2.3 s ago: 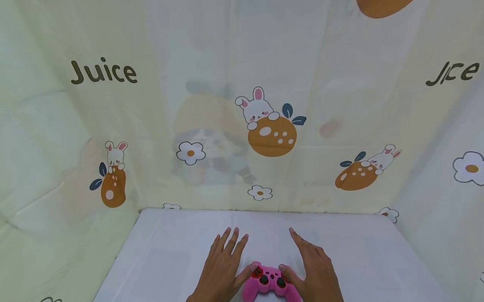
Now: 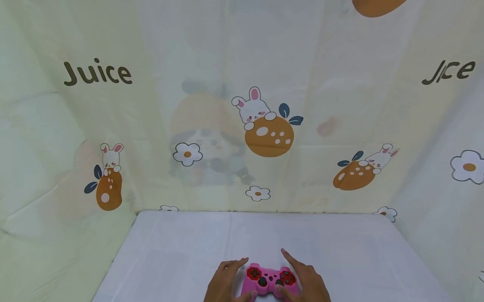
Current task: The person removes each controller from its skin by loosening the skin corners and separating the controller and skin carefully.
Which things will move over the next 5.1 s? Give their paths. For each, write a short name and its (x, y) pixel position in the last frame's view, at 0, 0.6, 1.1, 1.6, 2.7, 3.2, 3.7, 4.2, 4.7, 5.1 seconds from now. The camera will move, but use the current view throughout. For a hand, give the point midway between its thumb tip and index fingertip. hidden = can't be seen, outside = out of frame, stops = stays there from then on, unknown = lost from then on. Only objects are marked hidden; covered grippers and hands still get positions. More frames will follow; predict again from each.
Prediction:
right hand: (283, 262) (283, 268) (285, 271) (289, 273) stops

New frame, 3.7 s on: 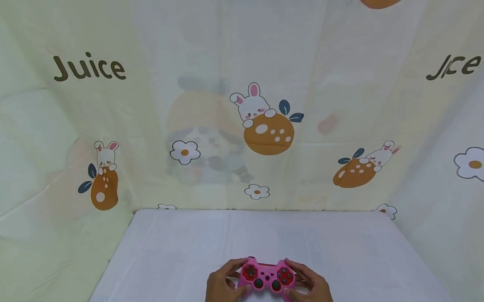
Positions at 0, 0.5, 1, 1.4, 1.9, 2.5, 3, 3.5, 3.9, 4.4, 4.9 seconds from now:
pink silicone controller skin: (268, 280) (267, 281) (267, 283) (267, 286) (268, 288) (268, 287) (267, 286) (266, 289) (267, 290) (267, 286) (265, 285)
left hand: (257, 267) (256, 267) (256, 267) (257, 268) (257, 268) (258, 269) (257, 270) (258, 270) (259, 272) (257, 274) (255, 277)
right hand: (289, 269) (289, 268) (290, 268) (291, 270) (292, 270) (290, 270) (289, 271) (290, 272) (290, 275) (289, 276) (286, 278)

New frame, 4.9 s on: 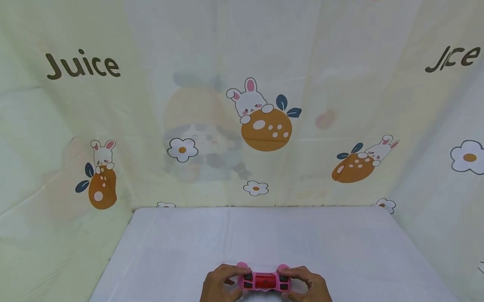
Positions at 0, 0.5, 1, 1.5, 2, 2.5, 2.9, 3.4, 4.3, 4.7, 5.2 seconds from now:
left hand: (255, 274) (259, 274) (264, 278) (257, 275) (257, 273) (257, 278) (265, 279) (270, 280) (268, 278) (269, 280) (269, 284)

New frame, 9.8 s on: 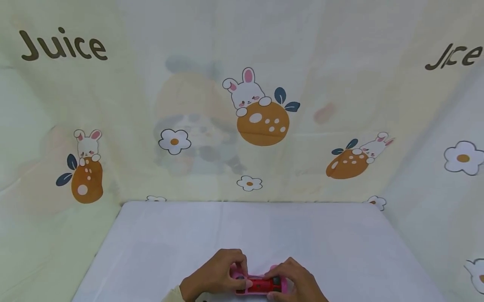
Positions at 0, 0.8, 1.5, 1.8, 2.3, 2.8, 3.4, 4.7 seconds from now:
left hand: (256, 275) (253, 271) (247, 278) (256, 283) (255, 287) (255, 285) (243, 286) (241, 266)
right hand: (274, 280) (273, 279) (274, 279) (275, 280) (275, 280) (275, 279) (276, 280) (284, 268)

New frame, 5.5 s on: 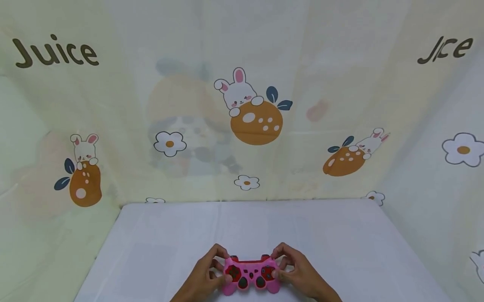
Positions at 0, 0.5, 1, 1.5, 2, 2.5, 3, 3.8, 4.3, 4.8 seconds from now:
left hand: (238, 262) (238, 265) (237, 265) (239, 263) (251, 260) (251, 259) (252, 263) (247, 261) (240, 263) (239, 265)

